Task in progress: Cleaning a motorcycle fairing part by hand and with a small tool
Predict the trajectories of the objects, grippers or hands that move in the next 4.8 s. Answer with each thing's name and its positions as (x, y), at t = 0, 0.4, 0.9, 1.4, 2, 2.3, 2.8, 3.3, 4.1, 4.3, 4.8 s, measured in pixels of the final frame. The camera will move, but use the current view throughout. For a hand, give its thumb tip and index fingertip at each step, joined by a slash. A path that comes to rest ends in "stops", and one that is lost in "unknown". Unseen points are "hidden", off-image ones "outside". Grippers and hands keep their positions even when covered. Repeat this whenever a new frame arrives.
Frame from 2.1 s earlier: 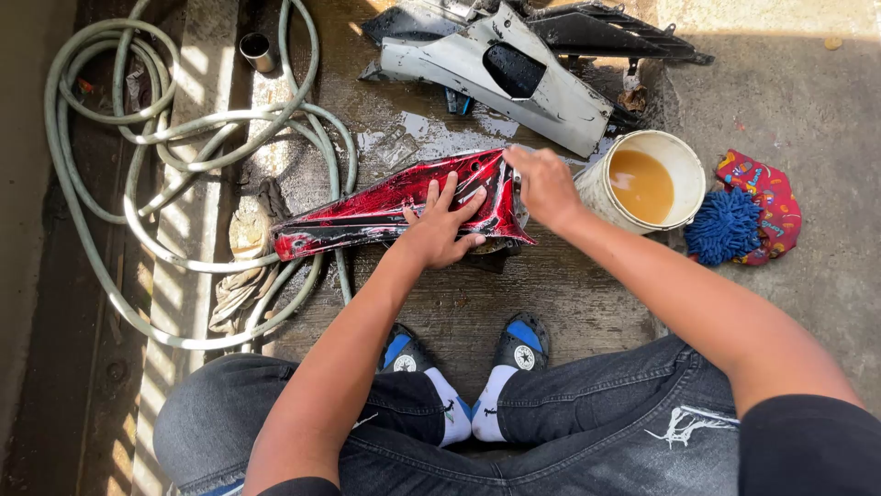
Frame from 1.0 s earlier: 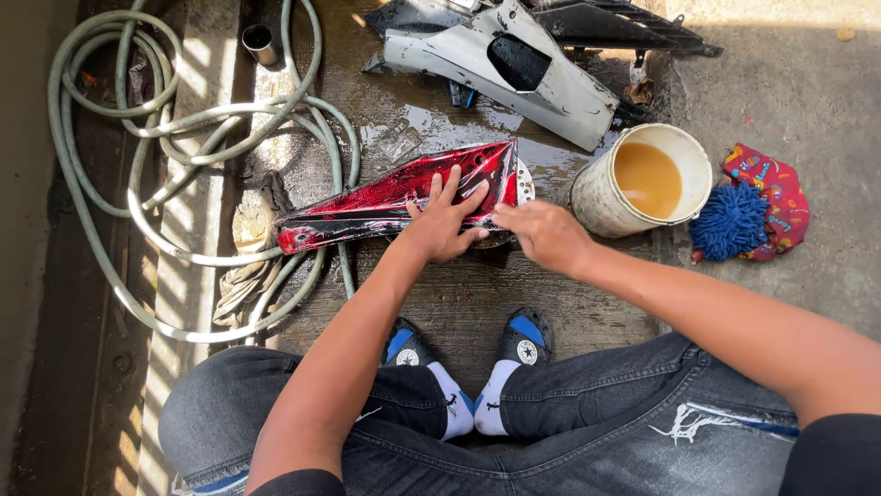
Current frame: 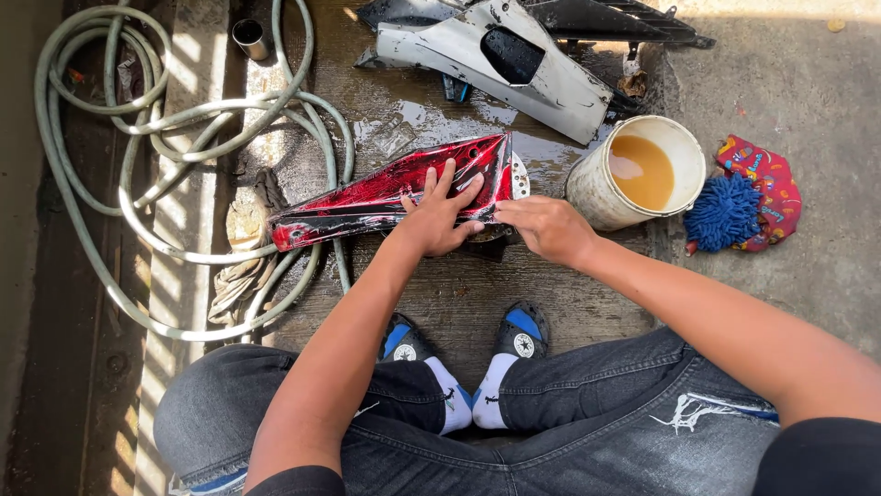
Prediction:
small scrubbing brush: (497, 214) (505, 190) (505, 160) (507, 168) (510, 139) (501, 158) (508, 153) (511, 197) (498, 215) (519, 225) (544, 216)
right hand: (519, 215)/(497, 216) (524, 187)/(501, 187) (515, 167)/(499, 164) (521, 175)/(503, 176) (523, 139)/(500, 135) (516, 165)/(496, 161) (522, 154)/(502, 150) (533, 194)/(508, 197) (517, 215)/(494, 216) (538, 226)/(517, 231) (518, 235)/(511, 226)

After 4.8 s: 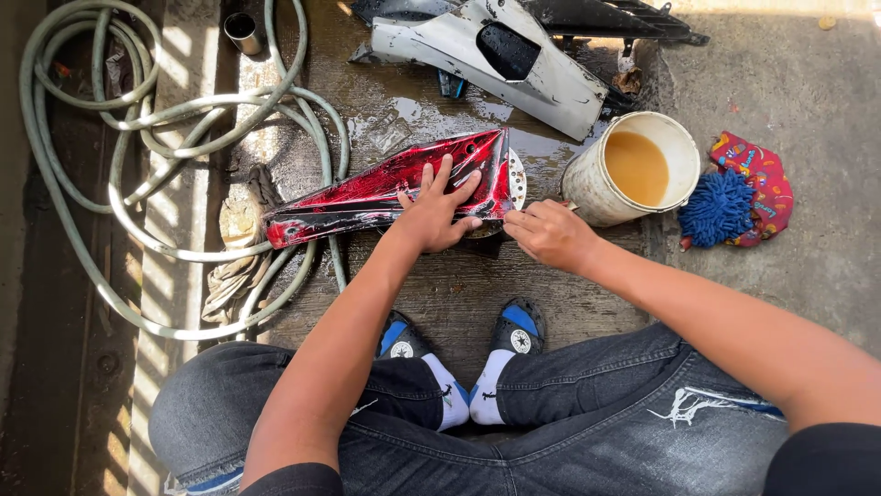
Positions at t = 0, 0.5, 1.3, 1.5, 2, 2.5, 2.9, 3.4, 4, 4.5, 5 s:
small scrubbing brush: (540, 212) (553, 220) (553, 217) (553, 215) (530, 221) (528, 215) (532, 207) (529, 212) (525, 214) (526, 215) (519, 211)
right hand: (513, 231)/(506, 222) (526, 227)/(524, 226) (524, 225)/(523, 225) (523, 225)/(520, 224) (540, 230)/(533, 229) (532, 221)/(526, 221) (533, 211)/(524, 209) (528, 223)/(527, 216) (527, 224)/(527, 220) (530, 228)/(531, 223) (518, 223)/(520, 213)

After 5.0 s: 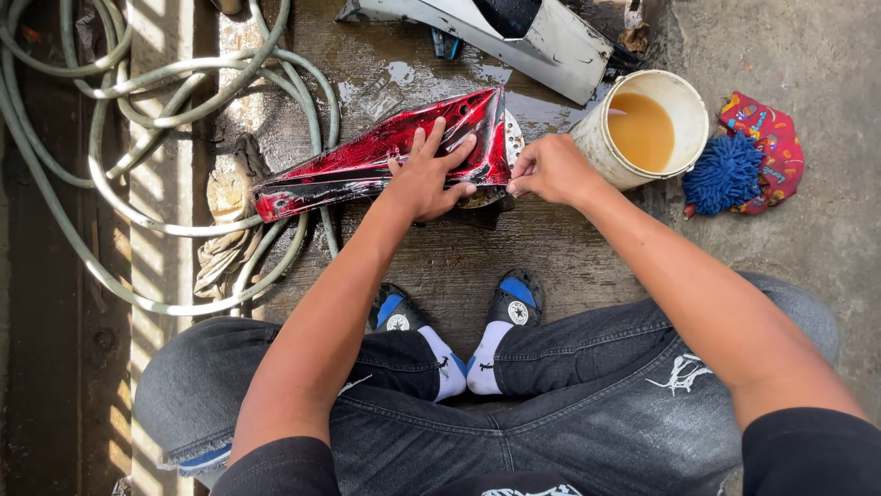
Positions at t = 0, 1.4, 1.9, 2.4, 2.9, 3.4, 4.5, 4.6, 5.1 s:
small scrubbing brush: (516, 179) (494, 167) (495, 162) (491, 164) (494, 160) (498, 160) (494, 165) (488, 171) (494, 144)
right hand: (515, 192)/(517, 182) (485, 171)/(490, 162) (490, 165)/(495, 160) (486, 168)/(488, 161) (489, 165)/(491, 159) (492, 166)/(495, 162) (492, 169)/(491, 165) (487, 177)/(490, 172) (488, 148)/(493, 147)

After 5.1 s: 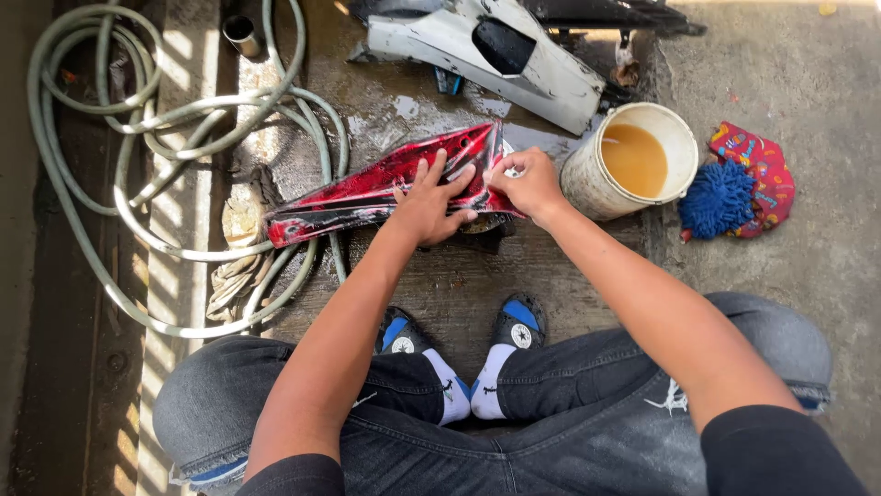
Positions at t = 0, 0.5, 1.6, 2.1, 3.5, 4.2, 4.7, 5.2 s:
red and black fairing panel: (392, 189) (392, 192) hidden (395, 189) (398, 188) (396, 212) (395, 215) (401, 217)
small scrubbing brush: (494, 176) (496, 147) (498, 128) (513, 186) (521, 194) (520, 208) (503, 221) (521, 229)
right hand: (488, 180)/(493, 179) (495, 150)/(500, 150) (494, 125)/(501, 126) (506, 190)/(508, 192) (515, 220)/(509, 183) (534, 213)/(521, 208) (513, 223)/(506, 224) (493, 234)/(484, 228)

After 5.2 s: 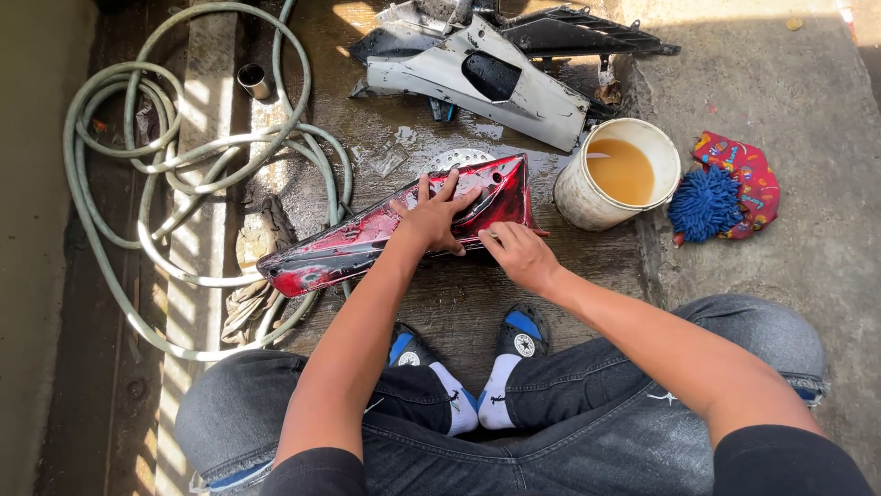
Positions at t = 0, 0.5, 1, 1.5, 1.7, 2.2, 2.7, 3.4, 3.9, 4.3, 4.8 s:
small scrubbing brush: (520, 231) (509, 218) (511, 219) (515, 198) (512, 212) (513, 213) (505, 203) (510, 192) (508, 213) (519, 195) (527, 207)
right hand: (494, 238)/(485, 232) (495, 244)/(481, 233) (498, 246)/(480, 235) (493, 231)/(483, 211) (489, 244)/(474, 226) (502, 226)/(480, 220) (515, 213)/(492, 205) (526, 202)/(499, 189) (521, 226)/(493, 214) (533, 204)/(510, 197) (543, 220)/(519, 206)

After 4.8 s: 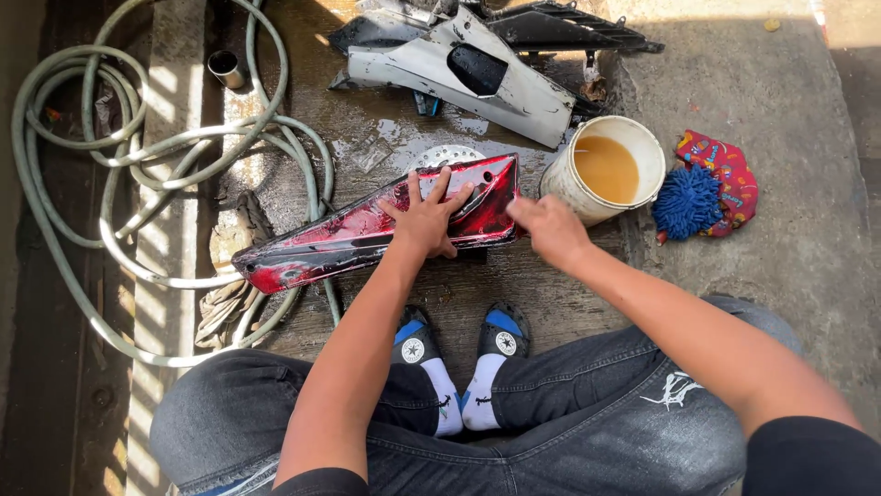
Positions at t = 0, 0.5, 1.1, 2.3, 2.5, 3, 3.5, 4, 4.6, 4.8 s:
small scrubbing brush: (516, 207) (503, 218) (496, 233) (502, 207) (500, 212) (515, 168) (513, 177) (514, 208) (511, 196) (507, 197)
right hand: (532, 220)/(508, 206) (519, 229)/(495, 219) (494, 249)/(468, 242) (519, 217)/(490, 210) (519, 220)/(489, 216) (537, 178)/(505, 169) (536, 186)/(505, 184) (534, 209)/(504, 210) (533, 199)/(501, 196) (528, 199)/(501, 200)

